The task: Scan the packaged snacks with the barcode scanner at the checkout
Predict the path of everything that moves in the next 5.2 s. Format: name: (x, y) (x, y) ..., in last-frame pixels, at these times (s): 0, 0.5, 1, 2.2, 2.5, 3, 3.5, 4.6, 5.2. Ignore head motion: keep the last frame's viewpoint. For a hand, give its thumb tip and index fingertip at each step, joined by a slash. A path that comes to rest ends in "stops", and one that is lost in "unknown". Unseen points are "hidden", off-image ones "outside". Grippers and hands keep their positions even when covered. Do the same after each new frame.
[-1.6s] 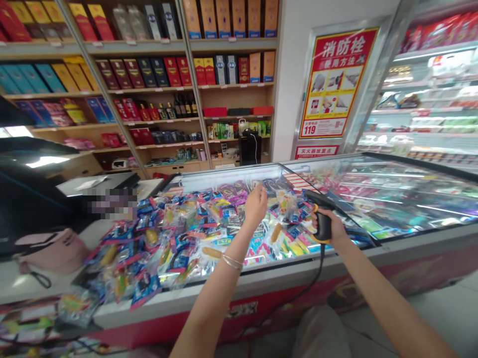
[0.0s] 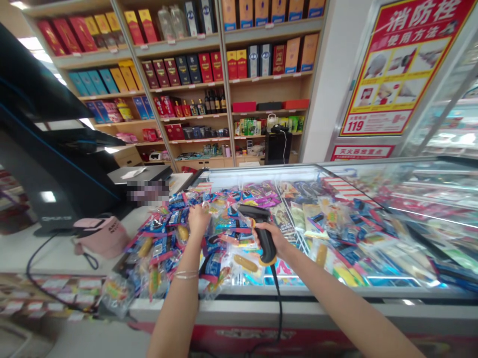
black and yellow barcode scanner: (262, 231) (263, 230) (268, 224) (268, 225) (267, 225) (268, 224) (268, 226) (377, 224) (408, 248)
small snack in clear wrapper: (203, 208) (211, 200) hidden (224, 202) (224, 202) (224, 202) (224, 202) (307, 201) (327, 220)
left hand: (208, 213)/(201, 208) (215, 204)/(213, 195) unknown
right hand: (256, 225)/(255, 231) (256, 224)/(256, 231) (262, 220)/(262, 225) (262, 221)/(261, 224) (261, 222)/(261, 226) (262, 221)/(261, 224) (262, 221)/(259, 221) (371, 214)/(364, 215) (400, 238)/(398, 243)

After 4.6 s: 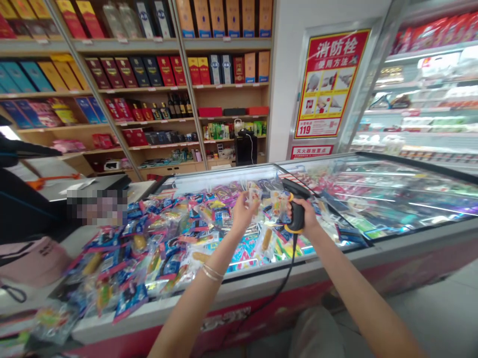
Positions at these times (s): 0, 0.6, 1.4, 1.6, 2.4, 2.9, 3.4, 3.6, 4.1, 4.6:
black and yellow barcode scanner: (297, 206) (320, 220) (319, 220) (317, 218) (226, 215) (225, 221) (223, 224) (224, 223) (223, 224) (226, 220)
small snack in clear wrapper: (252, 195) (272, 209) (274, 208) hidden hidden hidden hidden hidden hidden hidden
yellow snack in clear wrapper: hidden hidden hidden hidden hidden hidden (167, 217) (168, 216) (179, 212) (184, 204)
left hand: (257, 202)/(251, 192) (279, 218)/(275, 206) (268, 206)/(262, 197) (251, 200)/(247, 192) (184, 214)/(178, 207) (183, 215)/(180, 217) (178, 221)/(164, 219) (178, 221)/(160, 218) (179, 222)/(175, 218) (188, 206)/(185, 200)
right hand: (292, 199)/(290, 201) (316, 214)/(316, 218) (314, 214)/(315, 217) (311, 211)/(312, 214) (221, 210)/(222, 217) (219, 216)/(220, 224) (218, 219)/(219, 226) (217, 219)/(219, 225) (217, 219)/(218, 224) (220, 214)/(220, 221)

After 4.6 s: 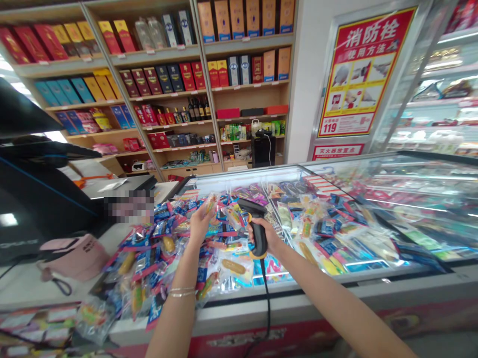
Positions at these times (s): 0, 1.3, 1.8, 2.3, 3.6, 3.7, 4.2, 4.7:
black and yellow barcode scanner: (257, 226) (257, 225) (262, 218) (350, 215) (373, 230) (378, 230) (367, 232) (283, 221)
yellow snack in clear wrapper: (210, 206) (209, 205) (209, 204) (282, 201) (300, 212) (302, 211) hidden hidden
left hand: (215, 209)/(210, 201) (215, 208)/(212, 199) (213, 204)/(208, 198) (286, 205)/(279, 204) (307, 222)/(305, 213) (307, 222)/(304, 213) (259, 201)/(257, 197) (216, 214)/(213, 208)
right hand: (251, 219)/(251, 227) (252, 219)/(252, 227) (257, 210)/(256, 217) (345, 209)/(344, 212) (367, 222)/(365, 226) (368, 220)/(368, 226) (355, 221)/(357, 222) (273, 214)/(275, 217)

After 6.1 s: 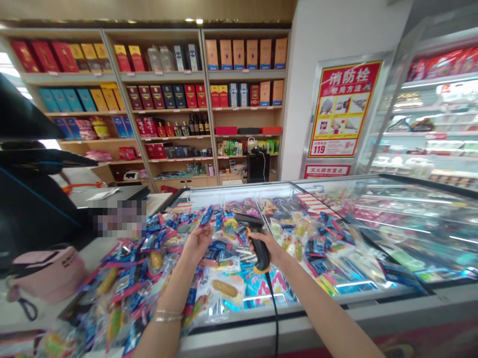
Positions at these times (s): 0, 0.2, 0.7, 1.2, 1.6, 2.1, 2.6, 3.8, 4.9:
black and yellow barcode scanner: (257, 240) (256, 240) (256, 239) (256, 241) (256, 239) (289, 235) hidden (356, 233) (256, 238)
blue and pink snack packet: (205, 218) (206, 216) (208, 223) (207, 224) (207, 223) (209, 215) (276, 213) hidden hidden
left hand: (206, 228)/(203, 225) (210, 229)/(207, 225) (219, 229)/(214, 228) (218, 228)/(213, 228) (217, 227)/(212, 228) (208, 221)/(208, 212) (275, 231)/(279, 222) (267, 222)/(263, 213) (218, 228)/(213, 226)
right hand: (249, 233)/(248, 235) (251, 235)/(248, 234) (248, 238)/(248, 238) (249, 240)/(249, 239) (249, 239)/(249, 237) (282, 231)/(281, 232) unknown

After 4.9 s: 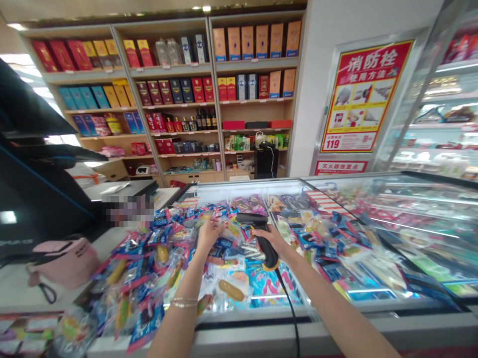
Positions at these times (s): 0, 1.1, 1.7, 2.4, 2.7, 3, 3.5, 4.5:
black and yellow barcode scanner: (261, 237) (261, 236) (336, 223) (380, 251) (381, 252) (381, 251) (323, 227) (253, 237)
yellow snack in clear wrapper: (214, 221) (218, 219) (235, 201) (297, 223) (297, 225) hidden hidden hidden
left hand: (223, 225)/(218, 222) (214, 221)/(215, 210) (232, 204)/(228, 187) (300, 230)/(295, 220) (301, 231)/(295, 221) (302, 223)/(301, 217) (237, 197)/(235, 191) (211, 239)/(208, 226)
right hand: (253, 230)/(252, 234) (250, 236)/(255, 239) (328, 214)/(324, 217) (372, 241)/(369, 243) (372, 241)/(369, 242) (370, 242)/(370, 243) (315, 217)/(314, 220) (245, 230)/(245, 234)

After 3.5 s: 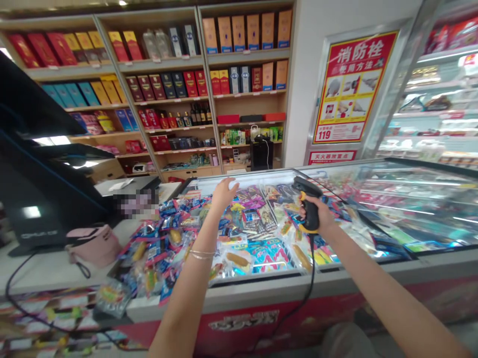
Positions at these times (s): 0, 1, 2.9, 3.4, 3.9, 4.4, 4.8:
black and yellow barcode scanner: (310, 204) (253, 217) (321, 198) (356, 221) (355, 223) (363, 221) (311, 203)
blue and pink snack packet: hidden (215, 216) (270, 202) (304, 211) (307, 213) (303, 217) hidden
left hand: (237, 185)/(236, 181) (216, 224)/(213, 213) (269, 205)/(262, 198) (305, 216)/(298, 203) (305, 216)/(298, 204) (301, 210)/(290, 194) (221, 193)/(218, 185)
right hand: (303, 197)/(302, 199) (246, 212)/(246, 215) (316, 191)/(313, 194) (350, 212)/(350, 215) (349, 214)/(349, 216) (356, 212)/(356, 213) (306, 194)/(304, 196)

